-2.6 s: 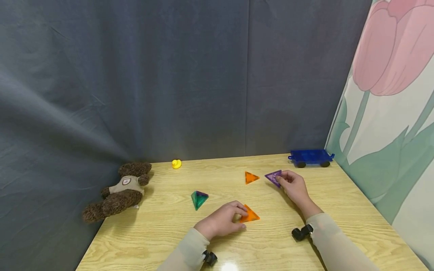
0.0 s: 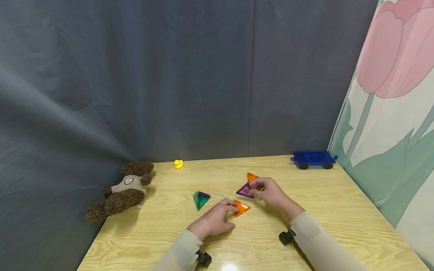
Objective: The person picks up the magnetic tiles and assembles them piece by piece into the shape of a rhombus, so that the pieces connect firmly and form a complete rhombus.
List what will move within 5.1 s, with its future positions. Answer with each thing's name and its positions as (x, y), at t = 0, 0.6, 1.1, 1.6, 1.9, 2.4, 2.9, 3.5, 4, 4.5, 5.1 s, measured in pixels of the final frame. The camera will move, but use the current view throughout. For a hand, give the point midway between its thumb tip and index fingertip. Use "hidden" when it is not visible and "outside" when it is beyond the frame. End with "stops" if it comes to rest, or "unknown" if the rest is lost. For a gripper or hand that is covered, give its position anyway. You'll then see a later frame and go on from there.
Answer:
purple triangle tile: (245, 191) (243, 196) (242, 197) stops
right hand: (254, 190) (252, 195) (250, 196) (248, 199) (248, 199) (248, 199) (254, 192) (262, 182) (261, 179) (260, 180) (256, 177)

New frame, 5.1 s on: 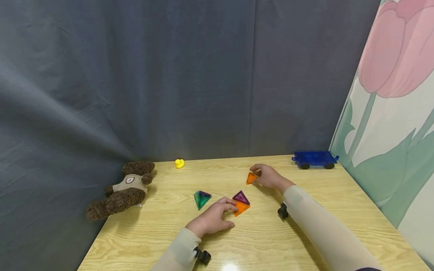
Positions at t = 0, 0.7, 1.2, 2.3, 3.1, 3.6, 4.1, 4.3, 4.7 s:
orange triangle tile: (252, 178) (252, 179) (254, 179) (258, 181) (262, 182) (259, 182) (256, 184) (254, 187) (249, 193)
right hand: (256, 176) (254, 178) (257, 178) (264, 180) (269, 179) (266, 180) (262, 181) (260, 183) (255, 189)

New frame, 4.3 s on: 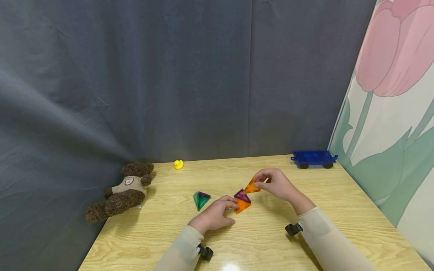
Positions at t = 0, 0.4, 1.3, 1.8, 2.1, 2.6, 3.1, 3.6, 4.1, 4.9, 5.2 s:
orange triangle tile: (252, 187) (248, 193) (244, 202) (243, 202) (243, 203) (243, 203) (243, 204) (243, 204) (243, 204) (249, 199) (251, 198)
right hand: (259, 183) (254, 189) (248, 197) (248, 199) (249, 200) (248, 199) (249, 199) (248, 200) (248, 200) (255, 195) (258, 193)

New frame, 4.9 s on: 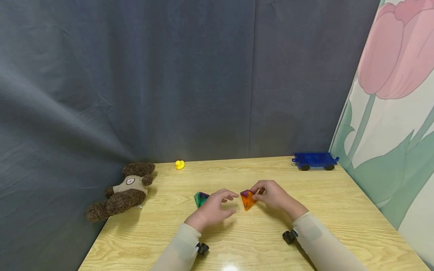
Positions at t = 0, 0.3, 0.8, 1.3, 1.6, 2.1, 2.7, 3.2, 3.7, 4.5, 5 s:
orange triangle tile: (246, 202) (249, 201) (252, 198) (255, 196) (256, 195) (255, 195) (254, 196) (254, 197) (250, 200) hidden hidden
purple triangle tile: (245, 193) (248, 192) (251, 189) (254, 187) (255, 186) (255, 187) (254, 188) (254, 188) (250, 191) (245, 194) (243, 196)
orange triangle tile: (250, 200) (252, 199) (256, 196) (258, 194) (259, 193) (259, 193) (258, 195) (257, 196) (253, 199) (248, 202) (247, 203)
green and purple tile pyramid: (200, 199) (200, 199) (200, 199) (200, 199) (200, 199) (202, 200) (206, 201) (212, 202) (217, 202) (226, 204) (231, 206)
left hand: (242, 203) (236, 195) (215, 185) (205, 190) (204, 194) (203, 196) (209, 199) (215, 201) (220, 201) (228, 203) (232, 204)
right hand: (256, 196) (259, 194) (263, 192) (265, 190) (267, 189) (267, 190) (267, 193) (265, 195) (262, 198) (258, 201) (257, 203)

